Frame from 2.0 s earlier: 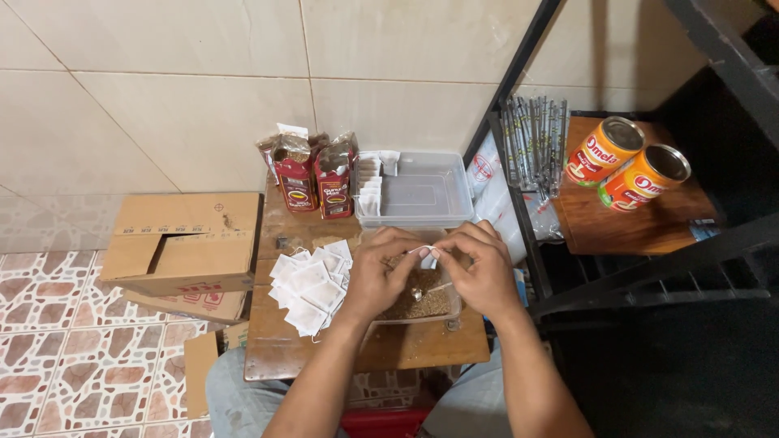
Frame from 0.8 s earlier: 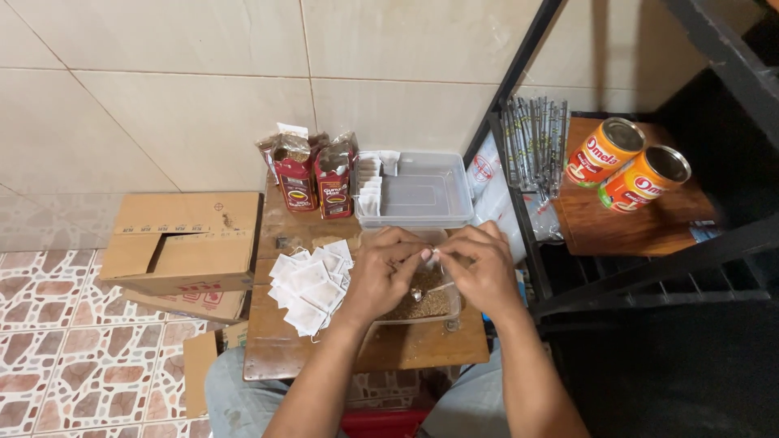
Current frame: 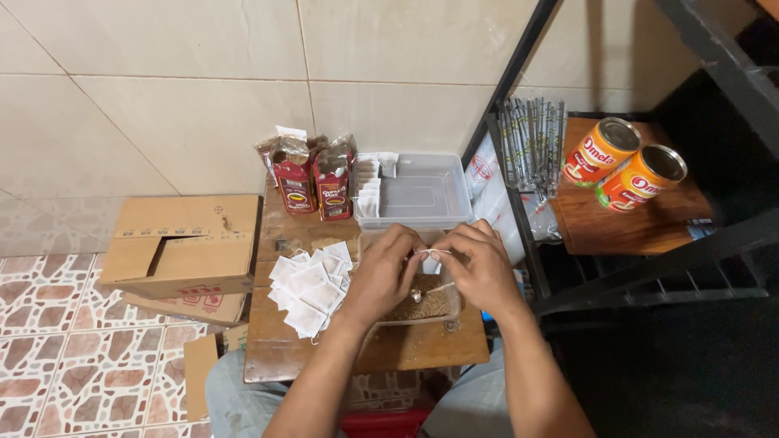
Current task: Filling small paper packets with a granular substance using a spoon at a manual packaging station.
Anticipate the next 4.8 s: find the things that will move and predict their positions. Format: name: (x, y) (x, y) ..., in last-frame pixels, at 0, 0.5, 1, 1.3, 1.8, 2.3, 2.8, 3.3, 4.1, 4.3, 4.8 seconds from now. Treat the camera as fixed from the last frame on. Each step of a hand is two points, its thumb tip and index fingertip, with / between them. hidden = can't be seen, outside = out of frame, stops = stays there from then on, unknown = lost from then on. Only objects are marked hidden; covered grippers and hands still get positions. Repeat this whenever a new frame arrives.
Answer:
left hand: (426, 252)/(423, 254) (441, 263)/(436, 242) (435, 267)/(432, 256) (440, 270)/(434, 256) (442, 267)/(435, 250) (437, 259)/(433, 257) (428, 247)/(429, 250) (429, 251)/(431, 254) (446, 272)/(439, 262) (449, 277)/(440, 263) (444, 274)/(439, 264)

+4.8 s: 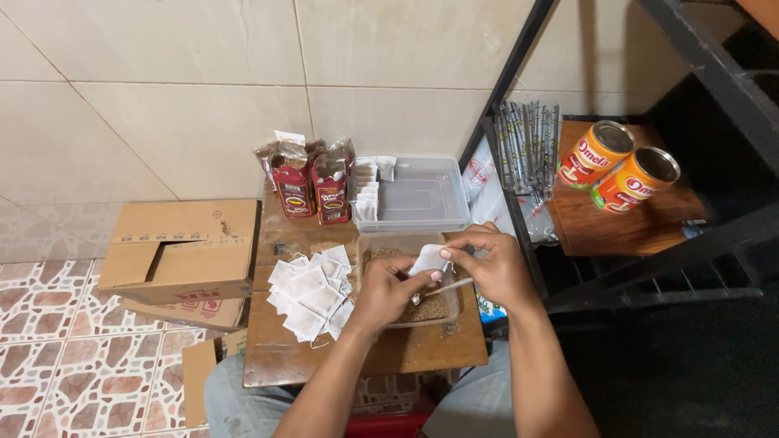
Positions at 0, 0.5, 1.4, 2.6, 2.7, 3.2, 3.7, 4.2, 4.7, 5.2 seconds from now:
white paper packet: (428, 262) (428, 259) (420, 259) (422, 261) (422, 263) (423, 255) (422, 241) (427, 248) stops
left hand: (441, 275)/(436, 266) (444, 266)/(441, 264) (444, 273)/(437, 263) (419, 249)/(427, 246) (420, 249)/(429, 248) (417, 250)/(414, 249) (425, 264)/(403, 220) (433, 263)/(433, 246) (424, 241)/(419, 246) (381, 221)/(375, 206)
right hand: (445, 254)/(441, 249) (442, 249)/(438, 244) (434, 252)/(431, 249) (431, 260)/(428, 254) (430, 268)/(426, 262) (431, 249)/(427, 244) (432, 239)/(432, 239) (433, 240)/(433, 232) (431, 246)/(431, 240) (437, 244)/(437, 239)

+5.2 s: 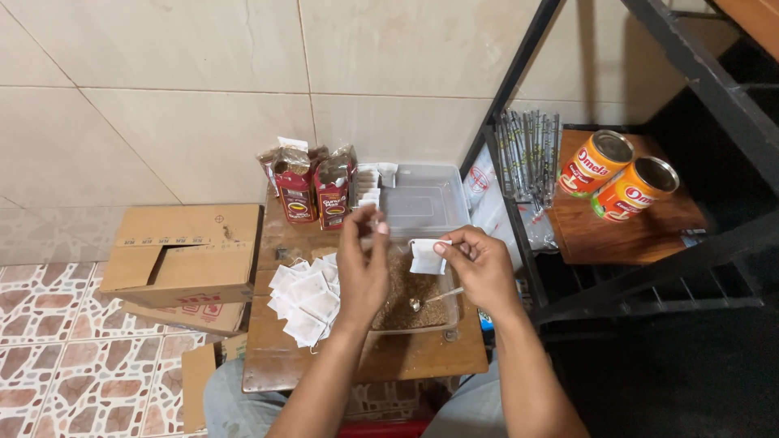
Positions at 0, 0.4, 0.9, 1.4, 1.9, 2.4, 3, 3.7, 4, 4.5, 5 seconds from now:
left hand: (383, 227)/(377, 212) (422, 245)/(424, 246) (451, 302)/(436, 259) (438, 264)/(418, 211) (418, 249)/(419, 254) (428, 256)/(422, 239) (425, 268)/(416, 265) (416, 259)/(414, 244) (413, 252)/(413, 248) (412, 253)/(412, 250) (414, 270)/(411, 255)
right hand: (438, 251)/(437, 246) (435, 250)/(434, 245) (437, 248)/(438, 243) (436, 251)/(437, 246) (430, 254)/(431, 248) (432, 251)/(432, 248) (433, 246)/(434, 243) (419, 262)/(421, 258) (416, 258)/(418, 254) (420, 256)/(422, 252) (421, 252)/(423, 248)

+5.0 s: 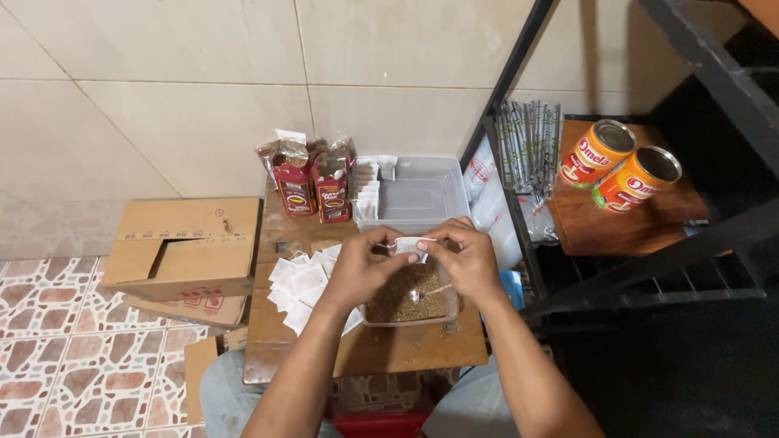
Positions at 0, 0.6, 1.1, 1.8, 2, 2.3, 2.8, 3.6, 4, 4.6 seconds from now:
white paper packet: (410, 248) (407, 248) (405, 252) (403, 248) (405, 233) (431, 174) (397, 155) (387, 166) stops
left hand: (412, 262)/(409, 247) (415, 265)/(408, 254) (412, 254)/(411, 244) (403, 258)/(398, 243) (397, 250)/(391, 230) (380, 258)/(379, 245) (361, 285)/(362, 276) (366, 298)/(365, 292) (329, 281)/(330, 273) (289, 285)/(299, 274)
right hand: (420, 244)/(422, 240) (419, 242)/(419, 239) (414, 246)/(416, 244) (413, 242)/(413, 238) (419, 229)/(422, 223) (441, 169)/(442, 165) (402, 157)/(401, 151) (385, 180)/(396, 162) (385, 176)/(394, 162) (319, 278)/(317, 259)

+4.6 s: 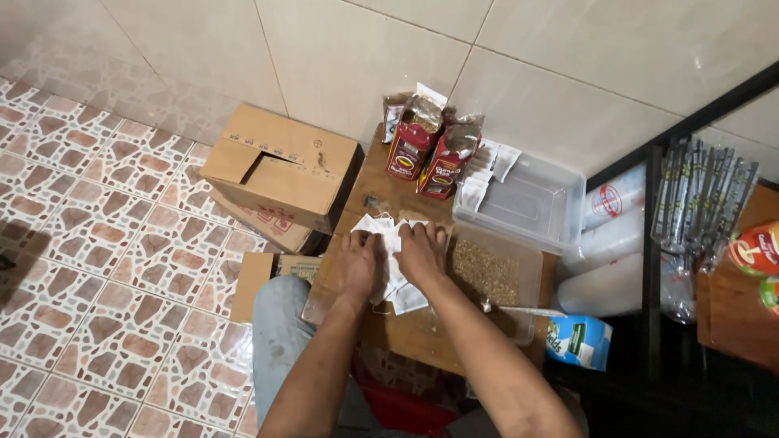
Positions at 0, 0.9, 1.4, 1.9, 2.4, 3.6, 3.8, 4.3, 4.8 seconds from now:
white paper packet: (385, 243) (388, 261) (399, 274) (434, 274) (465, 288) (461, 278) (457, 274) (457, 276) (465, 285)
metal spoon: (523, 310) (523, 310) (523, 310) (523, 310) (523, 310) (523, 312) (520, 308) (533, 324) (544, 321)
left hand: (367, 250)/(378, 243) (385, 253)/(385, 252) (400, 265)/(397, 259) (445, 287)/(441, 273) (458, 290)/(465, 276) (483, 275)/(469, 273) (476, 270)/(459, 269) (475, 273)/(459, 272) (477, 281)/(463, 285)
right hand: (397, 255)/(403, 237) (392, 258)/(392, 245) (410, 268)/(409, 263) (443, 280)/(439, 276) (469, 317)/(468, 301) (547, 322)/(541, 316) (543, 315)/(536, 314) (560, 328)/(547, 326) (576, 327)/(561, 326)

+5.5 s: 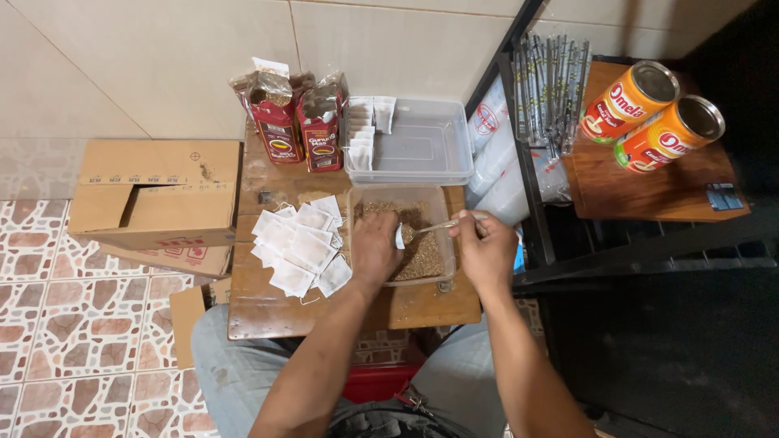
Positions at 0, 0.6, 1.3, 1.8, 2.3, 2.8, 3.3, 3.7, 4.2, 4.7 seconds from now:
white paper packet: (399, 237) (402, 236) (393, 234) (367, 229) (361, 232) (387, 229) (396, 231) (393, 230) (373, 232) (380, 230)
metal spoon: (438, 226) (440, 223) (435, 222) (446, 230) (429, 249) (446, 221) (434, 218) (441, 215) (429, 254) (454, 237)
left hand: (396, 242)/(398, 231) (397, 241)/(399, 231) (398, 237)/(391, 230) (395, 226)/(371, 227) (382, 225)/(361, 229) (398, 229)/(388, 225) (403, 234)/(395, 227) (405, 226)/(394, 224) (386, 227)/(373, 229) (390, 223)/(378, 226)
right hand: (464, 215)/(454, 218) (462, 211)/(452, 216) (455, 214)/(446, 213) (473, 227)/(459, 234) (455, 244)/(445, 252) (478, 211)/(464, 217) (455, 205)/(448, 219) (475, 206)/(463, 219) (449, 241)/(441, 250) (482, 226)/(470, 239)

